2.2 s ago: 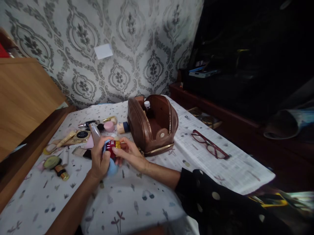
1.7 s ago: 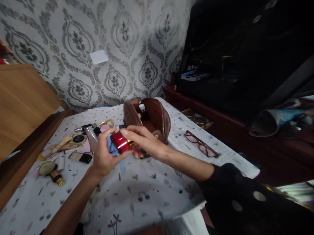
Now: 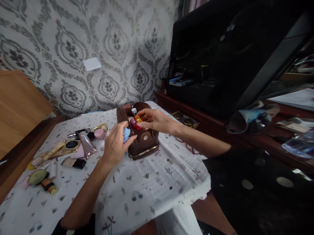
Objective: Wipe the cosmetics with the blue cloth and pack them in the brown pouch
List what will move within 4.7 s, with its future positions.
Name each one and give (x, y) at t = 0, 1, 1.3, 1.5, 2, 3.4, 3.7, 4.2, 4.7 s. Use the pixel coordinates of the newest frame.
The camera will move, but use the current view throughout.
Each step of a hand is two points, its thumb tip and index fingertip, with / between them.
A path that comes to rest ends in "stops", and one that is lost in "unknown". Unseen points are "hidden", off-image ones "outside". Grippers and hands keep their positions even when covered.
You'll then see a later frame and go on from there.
blue cloth: (126, 134) (128, 135) (129, 135) (128, 136) (102, 132) (68, 147) (63, 148) (91, 164) (90, 169)
black perfume bottle with silver cap: (78, 134) (78, 134) (78, 134) (78, 134) (78, 134) (78, 134) (71, 133) (102, 156) (102, 157)
left hand: (136, 135)/(129, 122) (135, 136)/(132, 129) (135, 137)/(133, 128) (135, 137)/(133, 128) (102, 131)/(103, 126) (75, 134)/(71, 134) (66, 132)/(62, 133) (96, 145)/(95, 148) (90, 147)/(93, 152)
right hand: (136, 124)/(136, 119) (128, 126)/(130, 123) unknown

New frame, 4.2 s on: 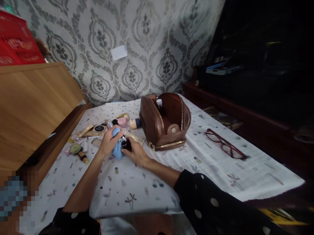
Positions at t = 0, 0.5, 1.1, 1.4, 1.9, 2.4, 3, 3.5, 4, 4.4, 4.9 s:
blue cloth: (117, 147) (116, 151) (116, 152) (115, 156) (117, 156) (117, 156) (117, 155) (117, 154) (117, 153) (119, 155) (116, 152)
black perfume bottle with silver cap: (125, 142) (124, 143) (123, 143) (123, 144) (123, 142) (124, 143) (123, 141) (125, 142) (123, 140) (122, 140) (118, 140)
left hand: (123, 130)/(121, 134) (117, 132)/(118, 137) (117, 133)/(119, 135) (119, 143)/(127, 137) (122, 142)/(128, 139) (122, 139)/(124, 139) (121, 137)/(124, 137) (121, 137)/(123, 132) (121, 136)/(122, 129) (122, 135)/(124, 132) (117, 132)/(117, 132)
right hand: (121, 149)/(122, 140) (120, 149)/(120, 146) (119, 149)/(123, 145) (121, 148)/(123, 149) (120, 149)/(124, 148) (118, 148)/(120, 145) (121, 146)/(126, 141) (126, 137)/(127, 141) (122, 143)/(125, 143) (122, 142)/(121, 143) unknown

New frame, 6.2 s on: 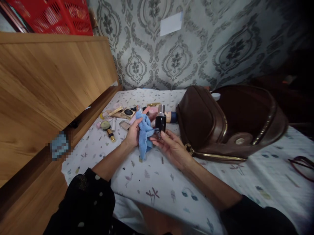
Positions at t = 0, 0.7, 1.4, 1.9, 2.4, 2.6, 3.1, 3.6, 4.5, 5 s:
blue cloth: (144, 133) (146, 133) (149, 134) (148, 134) (147, 132) (149, 133) (149, 132) (146, 131) (153, 130) (152, 129)
black perfume bottle with silver cap: (160, 121) (165, 119) (153, 127) (151, 129) (149, 129) (150, 130) (152, 131) (152, 133) (154, 127) (159, 125)
right hand: (160, 131)/(158, 131) (162, 129)/(162, 130) (149, 141)/(152, 139) (147, 144)/(155, 140) (147, 143)/(150, 139) (147, 144)/(155, 141) (153, 141)/(153, 147) (152, 145)/(152, 144) (154, 140)/(152, 140) (162, 130)/(162, 129)

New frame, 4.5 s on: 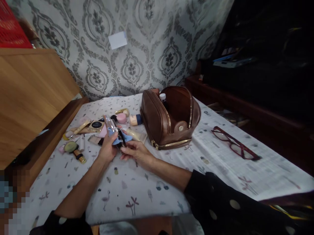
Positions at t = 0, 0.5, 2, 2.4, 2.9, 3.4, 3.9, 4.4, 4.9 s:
blue cloth: (119, 139) (120, 137) (124, 143) (125, 142) (122, 150) (130, 131) (159, 99) (158, 108) (155, 108)
black perfume bottle with silver cap: (119, 136) (125, 131) (132, 138) (132, 137) (131, 136) (151, 119) (210, 78) (191, 86) (169, 100)
left hand: (118, 131)/(119, 128) (129, 140)/(124, 134) (133, 149)/(132, 138) (133, 147)/(131, 135) (125, 133)/(129, 137) (130, 106)/(132, 116) (171, 72)/(166, 89) (164, 97)/(160, 104) (160, 98)/(157, 105)
right hand: (119, 149)/(121, 148) (127, 136)/(129, 135) (132, 128)/(135, 134) (132, 128)/(137, 134) (131, 127)/(137, 131) (160, 104)/(162, 112) (222, 52)/(214, 73) (188, 77)/(194, 82) (170, 99)/(168, 97)

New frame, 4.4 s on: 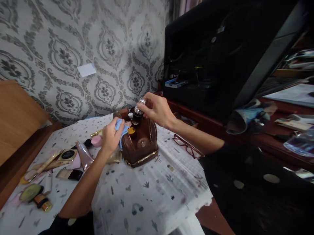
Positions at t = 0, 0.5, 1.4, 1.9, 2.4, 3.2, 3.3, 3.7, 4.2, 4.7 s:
blue cloth: (121, 130) (119, 131) (119, 131) (120, 130) (117, 132) (109, 165) (109, 166) (114, 168) (102, 166) (97, 164)
black perfume bottle with silver cap: (138, 112) (133, 120) (134, 122) (134, 121) stops
left hand: (124, 121)/(123, 127) (120, 122)/(121, 128) (120, 123)/(121, 128) (122, 122)/(123, 126) (118, 123)/(120, 126) (109, 151)/(111, 154) (111, 152)/(112, 156) (117, 164)/(117, 166) (104, 158)/(105, 159) (95, 156)/(97, 155)
right hand: (136, 106)/(141, 108) (134, 119)/(133, 117) (133, 118)/(132, 115) (133, 119)/(132, 113) (137, 114)/(134, 112) (141, 154)/(144, 157) (145, 154)/(143, 158) (129, 179)/(132, 183) (107, 174)/(105, 178) (109, 175)/(101, 169)

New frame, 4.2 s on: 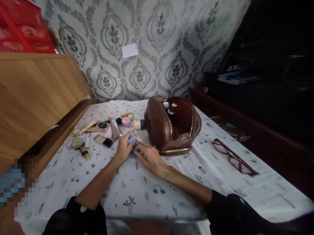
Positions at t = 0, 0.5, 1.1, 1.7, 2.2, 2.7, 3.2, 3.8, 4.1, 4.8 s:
blue cloth: (133, 143) (127, 141) (124, 135) (120, 139) (119, 138) (101, 135) (98, 134) (100, 142) (113, 133) (119, 134)
metallic pink tube: (116, 129) (116, 129) (123, 124) (123, 129) stops
left hand: (137, 137)/(136, 139) (127, 133)/(128, 133) (123, 134)/(126, 128) (115, 134)/(114, 131) (116, 131)/(117, 128) (98, 128)/(99, 127) (91, 124)/(95, 126) (102, 133)/(101, 133) (114, 131)/(112, 131) (122, 133)/(120, 135)
right hand: (136, 152)/(134, 154) (136, 153)/(130, 146) (136, 154)/(131, 149) (136, 155)/(132, 151) (136, 154)/(131, 152) (136, 156)/(131, 152) (136, 154)/(131, 151) (138, 153)/(133, 144) (136, 154)/(132, 147) (137, 154)/(132, 148)

